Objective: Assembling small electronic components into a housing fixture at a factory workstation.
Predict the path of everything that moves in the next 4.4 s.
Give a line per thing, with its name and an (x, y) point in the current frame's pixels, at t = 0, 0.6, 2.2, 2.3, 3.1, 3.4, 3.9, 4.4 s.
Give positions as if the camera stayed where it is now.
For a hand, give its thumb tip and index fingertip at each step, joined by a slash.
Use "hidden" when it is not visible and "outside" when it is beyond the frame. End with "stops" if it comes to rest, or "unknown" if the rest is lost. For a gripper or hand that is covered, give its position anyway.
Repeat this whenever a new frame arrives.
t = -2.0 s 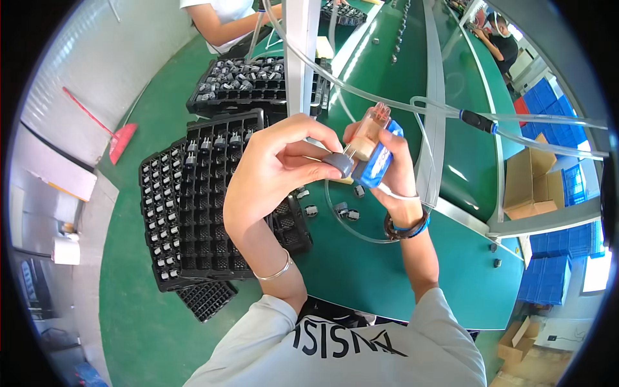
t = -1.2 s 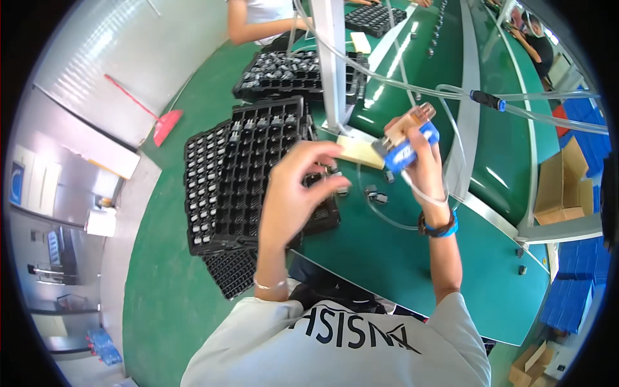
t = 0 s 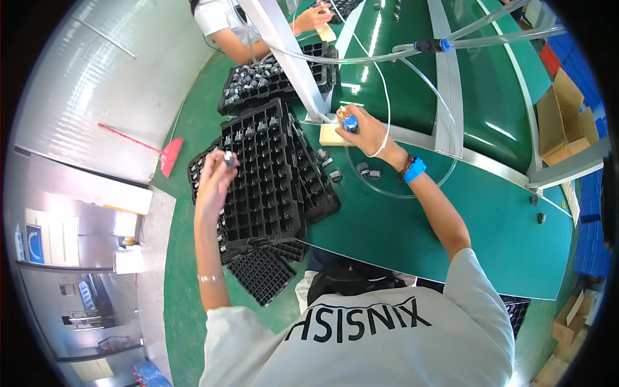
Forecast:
blue and amber handheld fixture: (348, 121) (391, 70) (349, 123) (349, 124) (392, 74) (386, 78) (339, 168) (358, 121)
gray two-pin plug: (229, 159) (285, 219) hidden hidden hidden hidden (384, 43) (384, 43)
gray two-pin plug: (228, 140) (228, 140) (228, 139) (228, 138) (282, 208) (303, 204) (323, 196) hidden
left hand: (224, 162)/(225, 154) (285, 226)/(281, 211) (227, 145)/(226, 137) (228, 144)/(226, 137) (282, 212)/(281, 197) (308, 212)/(301, 195) (324, 206)/(317, 188) (242, 144)/(240, 135)
right hand: (339, 135)/(349, 111) (383, 75)/(389, 65) (342, 143)/(348, 112) (341, 145)/(348, 111) (381, 79)/(389, 71) (373, 83)/(380, 75) (333, 159)/(319, 165) (352, 125)/(355, 118)

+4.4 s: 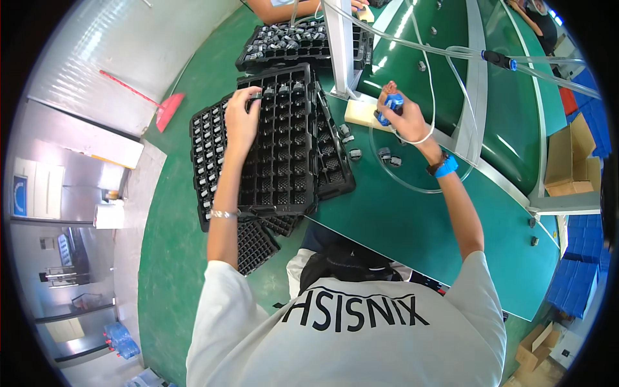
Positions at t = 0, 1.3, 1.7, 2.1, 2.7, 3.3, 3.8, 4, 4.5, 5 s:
blue and amber handheld fixture: (389, 105) (423, 68) (413, 79) (365, 157) (385, 104) (380, 107) (401, 87) (418, 69) (379, 105) (364, 155)
gray two-pin plug: (255, 95) (308, 193) (331, 180) (346, 181) hidden hidden hidden hidden (416, 70) (416, 70)
gray two-pin plug: (270, 92) (270, 92) (270, 92) (270, 92) (266, 92) (267, 85) (286, 168) (286, 196) (318, 174) (342, 179)
left hand: (261, 102)/(261, 92) (299, 197)/(297, 184) (319, 191)/(316, 175) (342, 192)/(340, 173) (270, 99)/(269, 88) (264, 89)/(264, 83) (277, 170)/(280, 158) (280, 197)/(282, 186) (316, 185)/(310, 167) (343, 185)/(336, 165)
right hand: (383, 107)/(385, 101) (411, 70)/(423, 63) (397, 77)/(400, 76) (362, 149)/(344, 144) (381, 107)/(382, 99) (366, 126)/(382, 91) (392, 85)/(399, 79) (411, 70)/(419, 66) (380, 92)/(370, 90) (360, 145)/(343, 142)

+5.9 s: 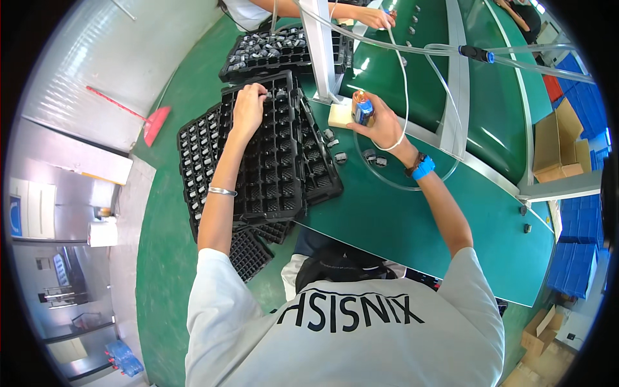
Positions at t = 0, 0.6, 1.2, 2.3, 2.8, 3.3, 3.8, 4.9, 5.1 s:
blue and amber handheld fixture: (363, 108) (374, 96) (404, 66) (372, 108) (363, 108) (360, 110) (402, 65) (365, 150) (374, 106)
gray two-pin plug: (265, 95) (272, 127) (295, 173) (354, 116) hidden hidden hidden (397, 66) (397, 66)
gray two-pin plug: (280, 94) (280, 94) (280, 94) (280, 94) (278, 92) (282, 88) (303, 203) (342, 171) hidden
left hand: (263, 96)/(262, 91) (266, 123)/(273, 119) (294, 177)/(290, 162) (292, 125)/(288, 110) (279, 97)/(279, 90) (281, 89)/(281, 86) (297, 204)/(300, 191) (315, 192)/(301, 170) (233, 164)/(222, 150)
right hand: (352, 125)/(364, 94) (366, 97)/(370, 87) (392, 67)/(405, 60) (369, 112)/(363, 104) (355, 120)/(362, 96) (350, 125)/(362, 95) (394, 69)/(401, 63) (364, 141)/(353, 135) (367, 109)/(371, 98)

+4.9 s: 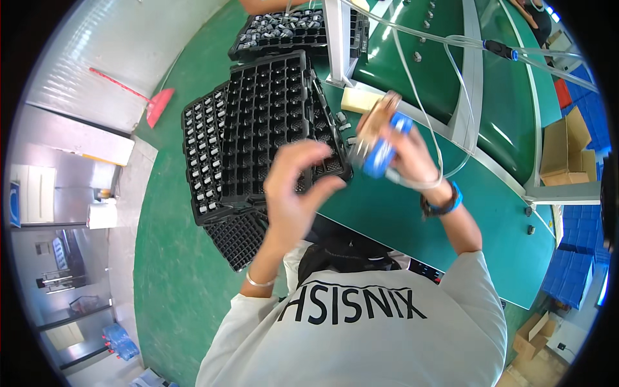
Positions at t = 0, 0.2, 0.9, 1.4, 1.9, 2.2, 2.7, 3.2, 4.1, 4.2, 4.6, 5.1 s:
blue and amber handheld fixture: (383, 135) (392, 93) (380, 94) (406, 75) (432, 55) (428, 57) (401, 104) (408, 107) (421, 106) (429, 105) (449, 105) (444, 105)
black plastic compartment tray: (265, 128) (269, 129) (229, 140) (200, 252) (243, 242) (242, 235) stops
gray two-pin plug: (358, 155) hidden hidden hidden hidden hidden (420, 53) (420, 53) hidden hidden hidden hidden
gray two-pin plug: hidden hidden hidden (269, 186) (269, 186) (269, 186) (263, 184) (320, 160) (263, 183) hidden hidden hidden
left hand: (330, 175)/(318, 150) (242, 142)/(231, 127) (181, 180)/(173, 168) (214, 277)/(209, 278) (244, 225)/(238, 228) (195, 229)/(189, 233) (261, 182)/(261, 180) (306, 156)/(321, 143) (263, 189)/(256, 182) (273, 171)/(266, 165) (340, 123)/(336, 115) (343, 121)/(341, 109)
right hand: (384, 126)/(371, 119) (384, 95)/(388, 85) (367, 106)/(380, 83) (395, 75)/(402, 69) (420, 55)/(431, 51) (417, 54)/(426, 49) (388, 106)/(387, 92) (409, 97)/(392, 93) (427, 94)/(415, 87) (436, 91)/(423, 83) (459, 94)/(442, 82) (451, 93)/(432, 87)

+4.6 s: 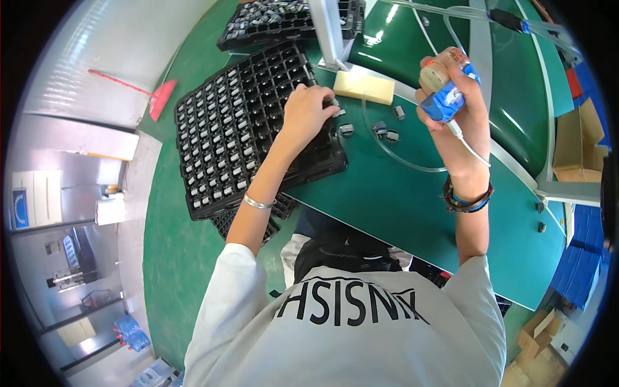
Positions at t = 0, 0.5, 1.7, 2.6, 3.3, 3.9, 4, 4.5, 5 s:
blue and amber handheld fixture: (448, 85) (442, 85) (417, 93) (406, 120) (379, 121) (379, 74) (376, 75) (372, 77) (405, 48)
gray two-pin plug: (334, 104) (339, 107) (343, 127) (356, 153) (355, 148) hidden hidden hidden hidden
gray two-pin plug: (346, 129) (346, 129) (346, 129) (346, 129) (346, 129) (346, 129) (346, 129) (348, 127) (334, 151)
left hand: (333, 109)/(329, 101) (337, 106)/(335, 94) (319, 118)/(340, 109) (350, 166)/(344, 133) (367, 158)/(336, 119) (306, 145)/(299, 135) (316, 143)/(310, 132) (348, 134)/(353, 118) (330, 141)/(344, 137)
right hand: (459, 71)/(439, 59) (449, 71)/(428, 65) (430, 54)/(419, 46) (408, 113)/(379, 100) (385, 103)/(359, 103) (369, 81)/(376, 68) (365, 86)/(374, 66) (359, 98)/(372, 65) (393, 48)/(402, 42)

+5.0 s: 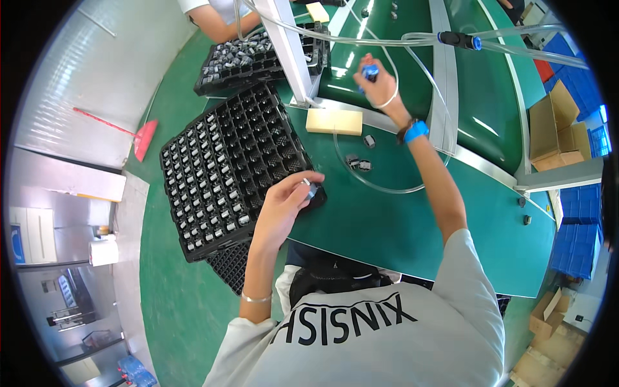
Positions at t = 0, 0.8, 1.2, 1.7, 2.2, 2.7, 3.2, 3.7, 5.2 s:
blue and amber handheld fixture: (368, 74) (344, 124) (335, 151) (335, 157) (329, 161) (361, 93) (342, 108) (342, 107) (366, 133)
gray two-pin plug: (309, 189) (299, 176) (312, 184) (316, 189) (316, 190) (341, 104) hidden hidden (334, 161)
left hand: (304, 181)/(317, 175) (288, 179)/(303, 159) (309, 190)/(309, 165) (309, 194)/(298, 174) (323, 201)/(295, 182) (298, 188)/(254, 161) (283, 193)/(261, 178) (305, 191)/(292, 179) (329, 158)/(323, 125)
right hand: (357, 76)/(365, 69) (344, 111)/(324, 115) (340, 128)/(309, 136) (341, 131)/(306, 140) (333, 143)/(304, 153) (355, 94)/(349, 91) (334, 119)/(339, 98) (333, 119)/(339, 101) (364, 126)/(344, 118)

